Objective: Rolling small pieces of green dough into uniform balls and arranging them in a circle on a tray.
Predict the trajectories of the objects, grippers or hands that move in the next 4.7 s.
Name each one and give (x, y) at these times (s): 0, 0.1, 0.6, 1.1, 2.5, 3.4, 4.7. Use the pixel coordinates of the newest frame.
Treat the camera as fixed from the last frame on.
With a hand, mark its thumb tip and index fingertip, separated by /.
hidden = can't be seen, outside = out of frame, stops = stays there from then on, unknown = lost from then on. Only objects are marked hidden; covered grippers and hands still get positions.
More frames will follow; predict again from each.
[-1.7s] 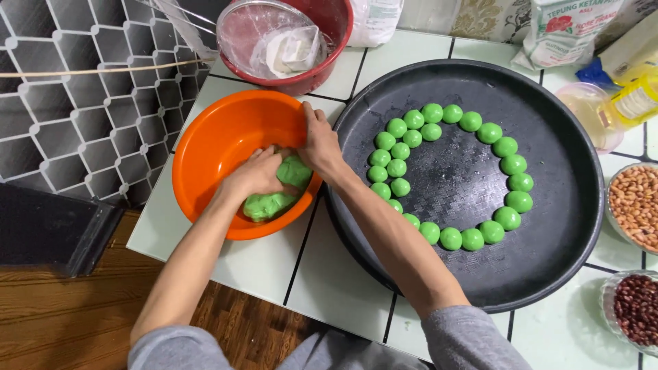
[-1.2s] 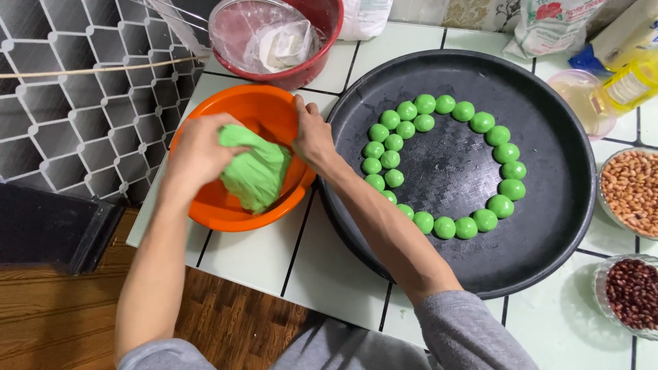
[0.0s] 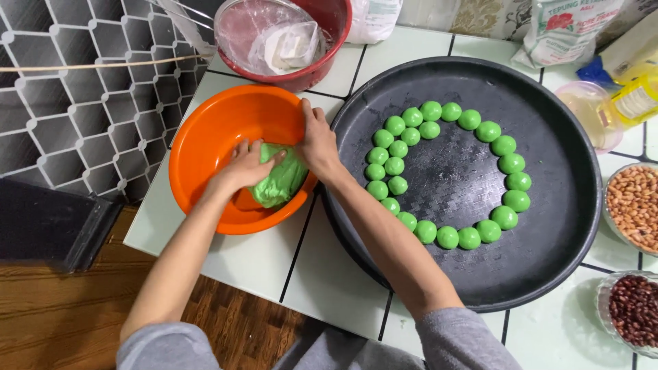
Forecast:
large lump of green dough: (278, 176) (278, 175) (273, 180) (270, 188) (276, 174) (275, 185) (274, 161)
left hand: (278, 158)/(260, 140) (282, 154)/(264, 142) (270, 129)/(255, 114) (284, 185)/(287, 165) (292, 151)/(279, 141) (285, 189)/(284, 143) (249, 178)/(271, 126)

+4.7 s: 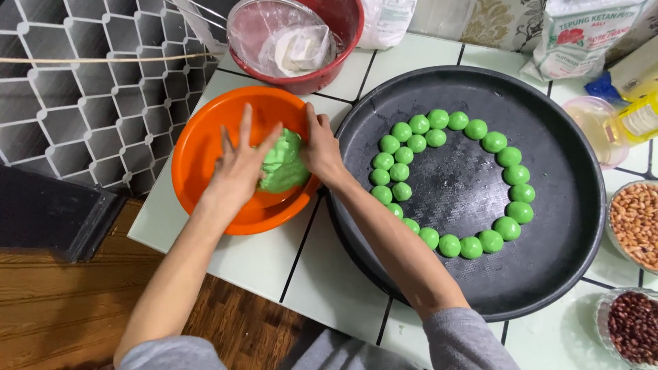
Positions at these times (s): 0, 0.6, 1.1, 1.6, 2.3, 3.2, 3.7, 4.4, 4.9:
large lump of green dough: (282, 162) (281, 176) (280, 180) (281, 178) (279, 183) (279, 173) (293, 178) stops
small piece of green dough: hidden hidden hidden hidden hidden (192, 39) (288, 111) (429, 157) (430, 181)
left hand: (256, 178)/(279, 128) (271, 178)/(271, 169) (275, 155)/(283, 151) (271, 185)/(285, 135) (272, 162)/(283, 162) (215, 73)/(205, 27) (196, 110)/(267, 91) (358, 176)/(404, 122) (423, 145)/(427, 100)
right hand: (314, 151)/(311, 102) (310, 152)/(311, 103) (302, 141)/(289, 102) (291, 171)/(286, 121) (276, 169)/(291, 158) (281, 164)/(281, 134) (296, 135)/(304, 86) (409, 171)/(427, 119) (430, 203)/(424, 156)

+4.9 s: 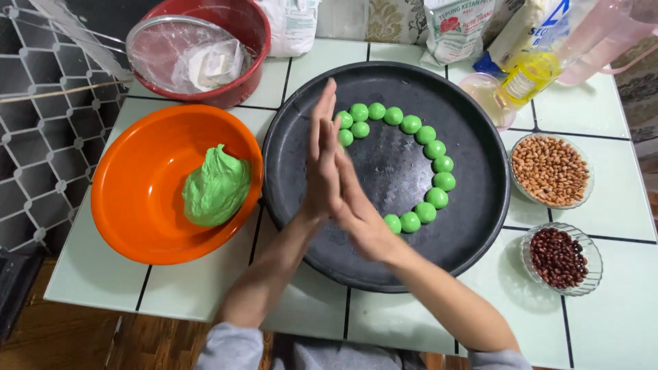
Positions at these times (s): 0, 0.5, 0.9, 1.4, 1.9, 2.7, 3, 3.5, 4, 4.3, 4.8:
small piece of green dough: (343, 161) (346, 187) (278, 157) (206, 144) (71, 82) (387, 171) (373, 181) (350, 198) (327, 215) (343, 208) (363, 180)
left hand: (326, 127)/(327, 89) (326, 143)/(330, 86) (295, 155)/(296, 139) (215, 148)/(214, 148) (4, 79)/(60, 49) (347, 167)/(387, 122) (382, 228)/(389, 188) (342, 177)/(364, 116) (251, 157)/(306, 92) (291, 167)/(325, 103) (299, 194)/(317, 111)
right hand: (353, 184)/(337, 142) (369, 212)/(375, 129) (408, 134)/(423, 110) (369, 175)/(363, 154) (380, 181)/(372, 169) (425, 136)/(429, 79) (420, 139)/(461, 86) (370, 232)/(392, 148) (311, 294)/(320, 231) (335, 248)/(347, 186) (365, 174)/(395, 123)

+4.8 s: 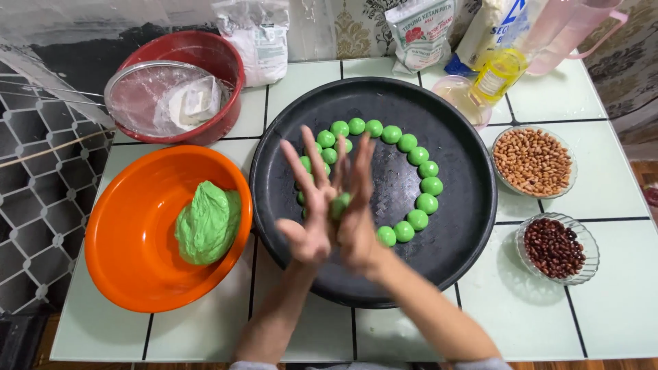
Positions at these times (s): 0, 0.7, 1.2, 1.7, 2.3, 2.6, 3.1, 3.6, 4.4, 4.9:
small piece of green dough: (340, 206) (384, 217) (400, 207) (379, 205) (393, 193) (373, 169) (303, 173) (380, 148) (326, 168) (335, 162)
left hand: (278, 231)/(288, 144) (374, 244)/(380, 170) (379, 266)/(384, 189) (369, 275)/(362, 177) (387, 269)/(389, 172) (370, 167)/(373, 144) (271, 143)/(310, 179) (271, 143)/(332, 102) (315, 166)/(341, 155) (347, 167)/(351, 155)
right hand: (343, 200)/(364, 146) (414, 145)/(410, 88) (416, 153)/(429, 87) (400, 153)/(400, 86) (470, 132)/(485, 82) (450, 128)/(440, 106) (386, 154)/(384, 134) (382, 158)/(407, 123) (355, 190)/(358, 139) (359, 188)/(360, 140)

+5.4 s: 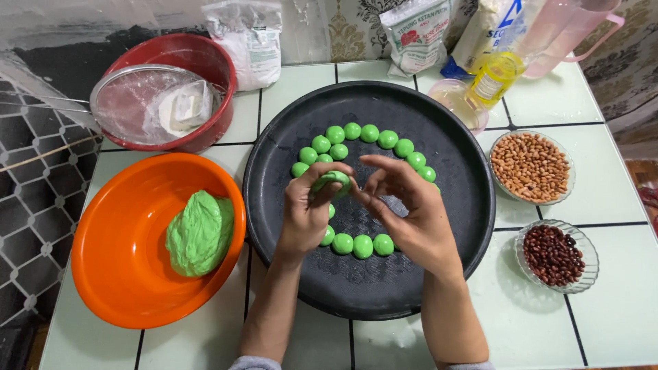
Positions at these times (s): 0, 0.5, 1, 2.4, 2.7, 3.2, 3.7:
small piece of green dough: (332, 183) (250, 175) (289, 174) (351, 184) (341, 185) (307, 201) (347, 194)
left hand: (335, 177)/(349, 170) (218, 171)/(267, 170) (250, 172)/(292, 148) (346, 185)/(350, 176) (310, 193)/(365, 145) (260, 158)/(298, 197) (257, 176)/(322, 122)
right hand: (361, 198)/(361, 157) (370, 189)/(370, 151) (365, 195)/(367, 153) (351, 196)/(360, 164) (351, 184)/(352, 166) (369, 179)/(370, 162) (342, 207)/(341, 168)

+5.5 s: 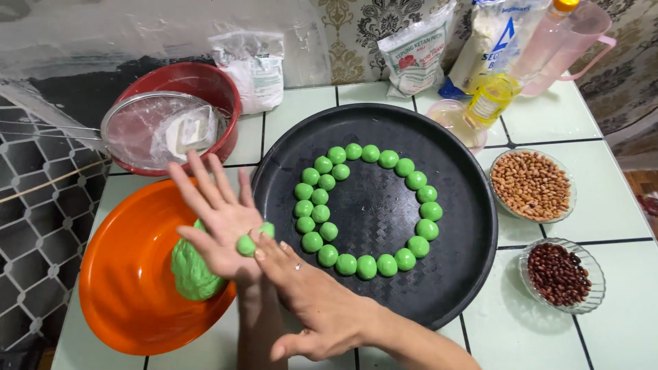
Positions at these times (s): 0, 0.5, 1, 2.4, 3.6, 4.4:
small piece of green dough: (253, 241) (466, 249) (283, 233) hidden (369, 221) (369, 221)
left hand: (181, 231)/(177, 167) (436, 359)/(445, 234) (255, 240)/(269, 193) (379, 337)/(385, 208) (305, 180)/(308, 151) (259, 174)/(311, 138)
right hand: (275, 351)/(258, 250) (552, 249)/(532, 180) (326, 321)/(285, 231) (436, 179)/(431, 110) (431, 118)/(441, 114) (313, 283)/(298, 225)

